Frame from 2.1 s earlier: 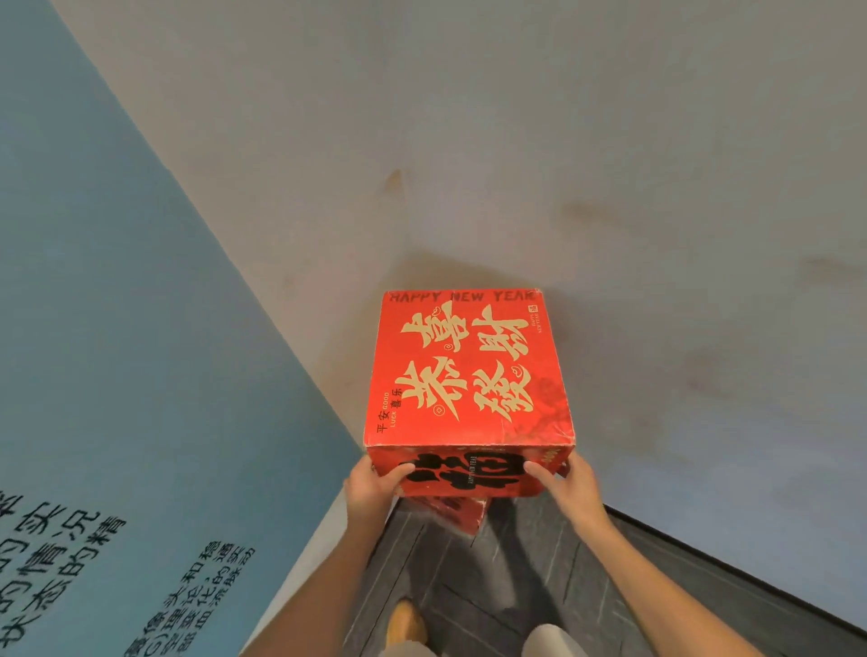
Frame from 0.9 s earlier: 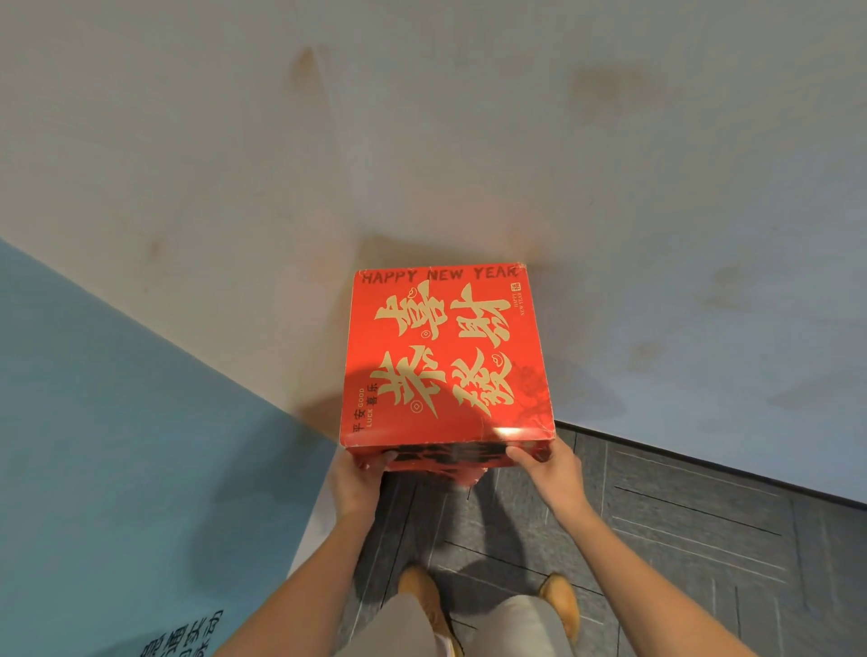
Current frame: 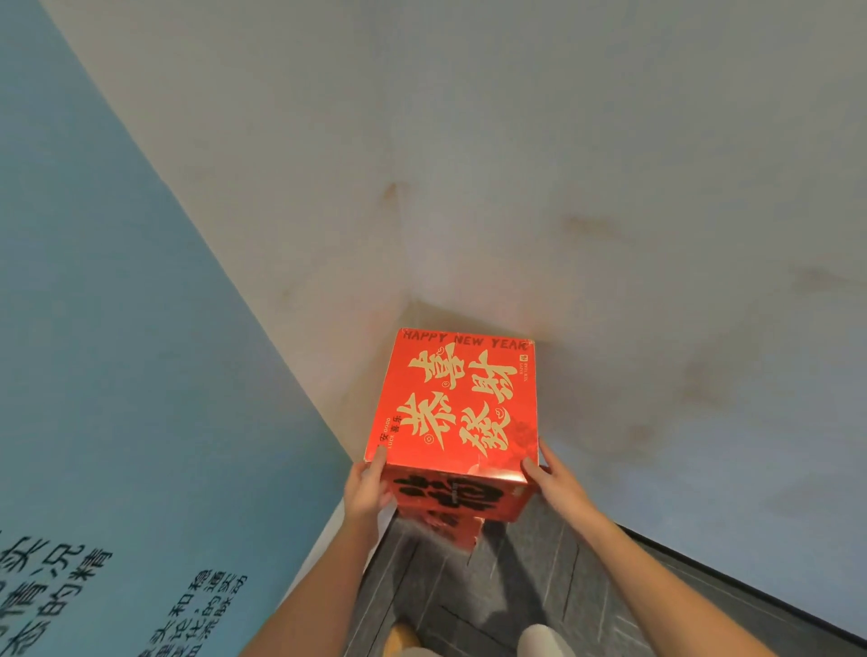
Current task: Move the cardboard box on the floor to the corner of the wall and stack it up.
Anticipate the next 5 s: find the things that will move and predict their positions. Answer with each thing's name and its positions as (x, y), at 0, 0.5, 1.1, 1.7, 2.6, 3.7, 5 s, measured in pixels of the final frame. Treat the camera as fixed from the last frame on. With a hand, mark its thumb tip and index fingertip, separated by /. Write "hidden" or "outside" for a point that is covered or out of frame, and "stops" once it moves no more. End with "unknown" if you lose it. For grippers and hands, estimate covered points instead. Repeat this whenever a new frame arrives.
red cardboard box with gold lettering on top: (457, 420) (446, 406) (442, 400) (441, 405) (460, 472) stops
left hand: (387, 449)/(385, 460) (374, 423)/(376, 434) (367, 411)/(368, 428) (363, 412)/(366, 432) outside unknown
right hand: (517, 452)/(530, 432) (496, 455)/(513, 433) (486, 461)/(504, 437) (481, 448)/(501, 428) outside unknown

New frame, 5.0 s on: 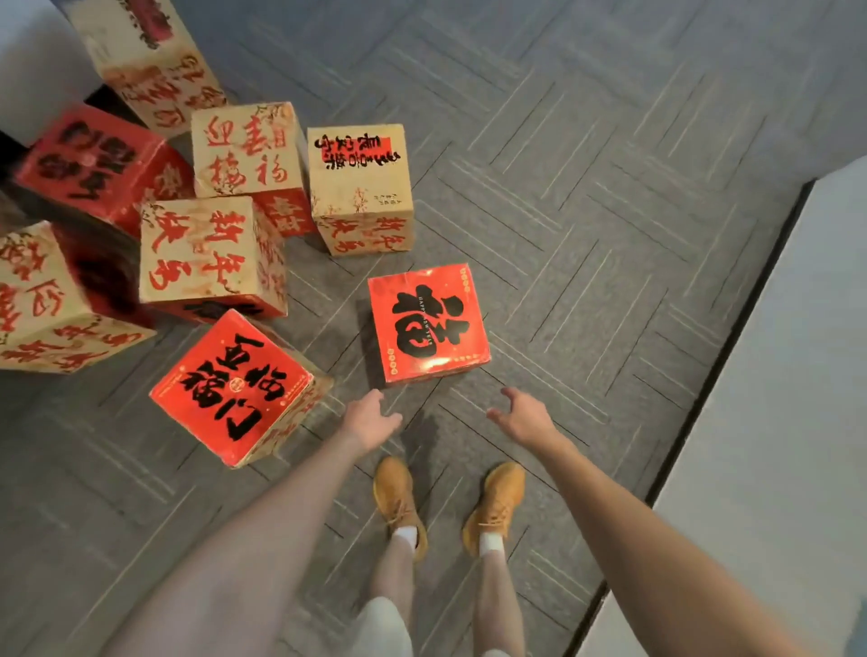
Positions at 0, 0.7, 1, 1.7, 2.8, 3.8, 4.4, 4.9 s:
red cardboard box with one large black character on top: (428, 322) (428, 322) (428, 322) (422, 327) outside hidden hidden hidden
left hand: (400, 415)/(380, 399) (411, 410)/(388, 405) (410, 396)/(385, 387) (407, 380)/(394, 373) outside unknown
right hand: (488, 410)/(504, 392) (482, 388)/(495, 370) (472, 383)/(484, 365) (461, 370)/(473, 348) outside unknown

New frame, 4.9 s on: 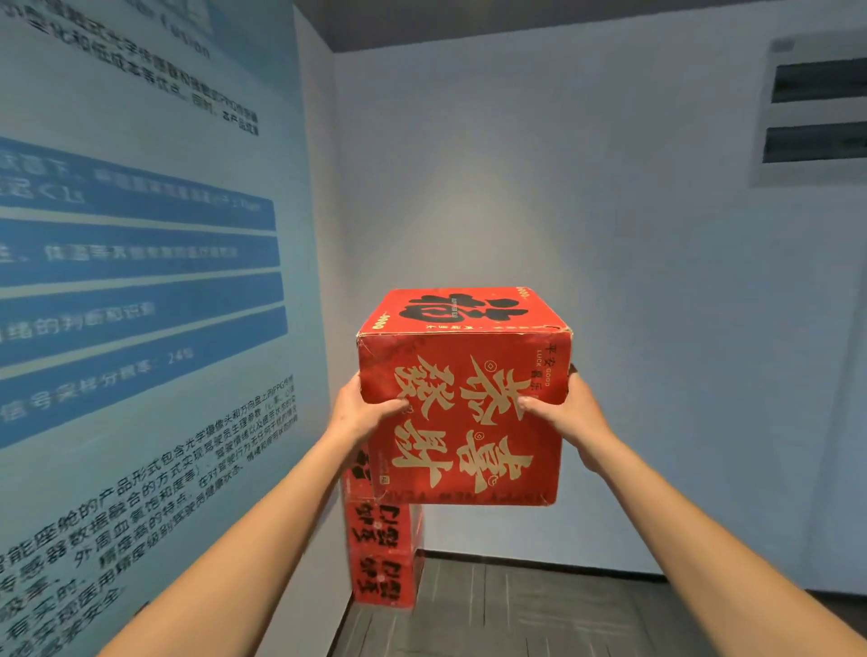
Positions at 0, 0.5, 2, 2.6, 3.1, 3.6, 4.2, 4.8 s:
red cardboard box with one large black character on top: (463, 396) (426, 350) (385, 398) (391, 417) (387, 419) (382, 423) stops
left hand: (410, 398)/(387, 376) (402, 347)/(383, 334) (374, 382)/(361, 380) (365, 398)/(355, 395) (363, 396)/(352, 396) (355, 407)/(347, 404) (346, 406)/(340, 401) (345, 401)/(335, 398)
right hand: (513, 394)/(534, 374) (470, 337)/(483, 320) (412, 375)/(418, 368) (403, 393)/(411, 385) (399, 389)/(409, 383) (408, 393)/(415, 382) (409, 399)/(408, 391) (404, 399)/(403, 389)

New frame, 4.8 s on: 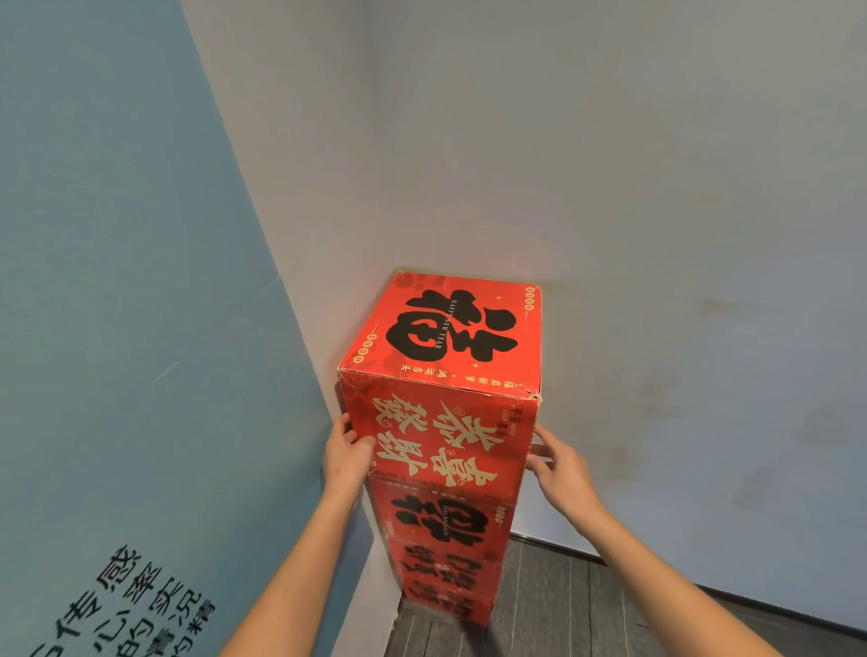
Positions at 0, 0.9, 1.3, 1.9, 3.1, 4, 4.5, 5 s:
red cardboard box with one large black character on top: (444, 382) (443, 378) (447, 410) stops
left hand: (372, 434)/(349, 414) (374, 437)/(348, 413) (400, 493)/(383, 471) outside unknown
right hand: (527, 452)/(522, 417) (525, 454)/(521, 418) (545, 520)/(557, 487) outside unknown

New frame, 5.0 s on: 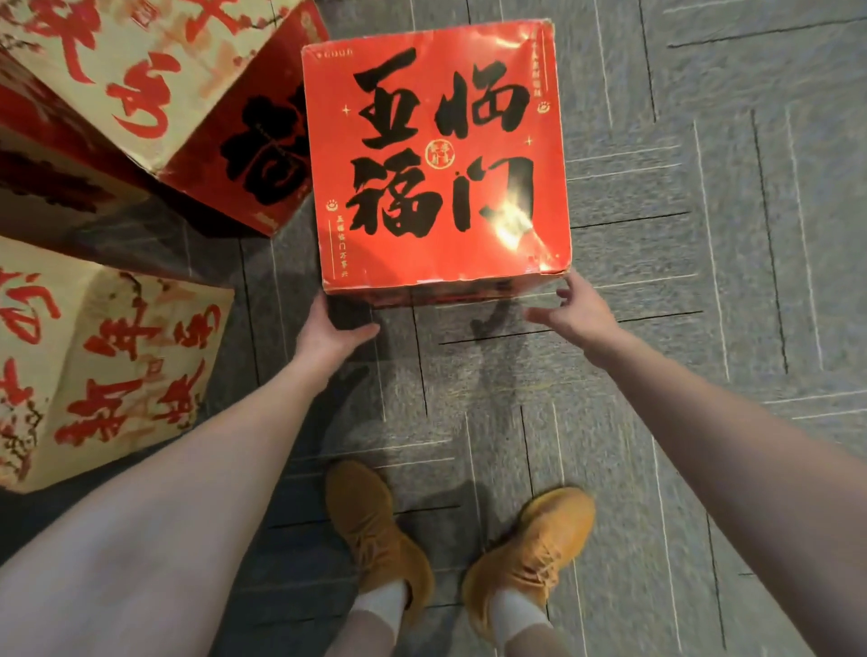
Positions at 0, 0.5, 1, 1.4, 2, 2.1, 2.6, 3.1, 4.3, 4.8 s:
red cardboard box with four black characters on top: (438, 163) (445, 175) outside hidden hidden hidden hidden hidden hidden outside
left hand: (380, 323)/(334, 288) (385, 299)/(354, 274) outside unknown
right hand: (517, 312)/(544, 272) (512, 288)/(528, 266) outside unknown

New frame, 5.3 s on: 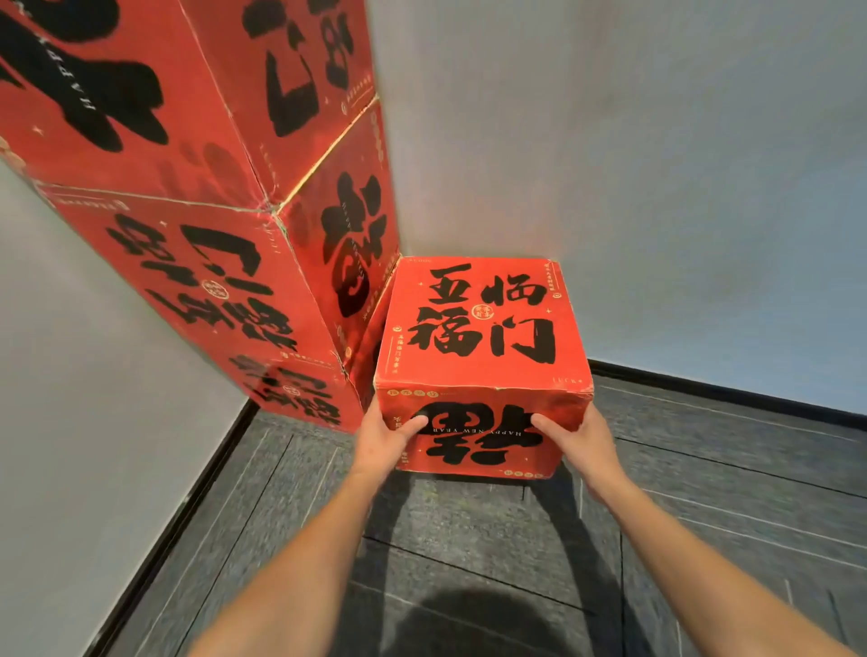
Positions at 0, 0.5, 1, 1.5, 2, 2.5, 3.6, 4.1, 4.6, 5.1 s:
red cardboard box with four black characters on top: (482, 363) (471, 367) (470, 377) (458, 370) (452, 367) (434, 301) hidden hidden hidden hidden
left hand: (428, 419)/(401, 392) (419, 430)/(396, 407) (424, 427)/(388, 418) (378, 371)/(367, 398) (372, 361)/(365, 391) (306, 413)/(284, 381) unknown
right hand: (532, 422)/(550, 400) (513, 435)/(533, 421) (521, 440)/(555, 402) (519, 397)/(531, 367) (515, 396)/(525, 369) (480, 351)/(489, 332) unknown

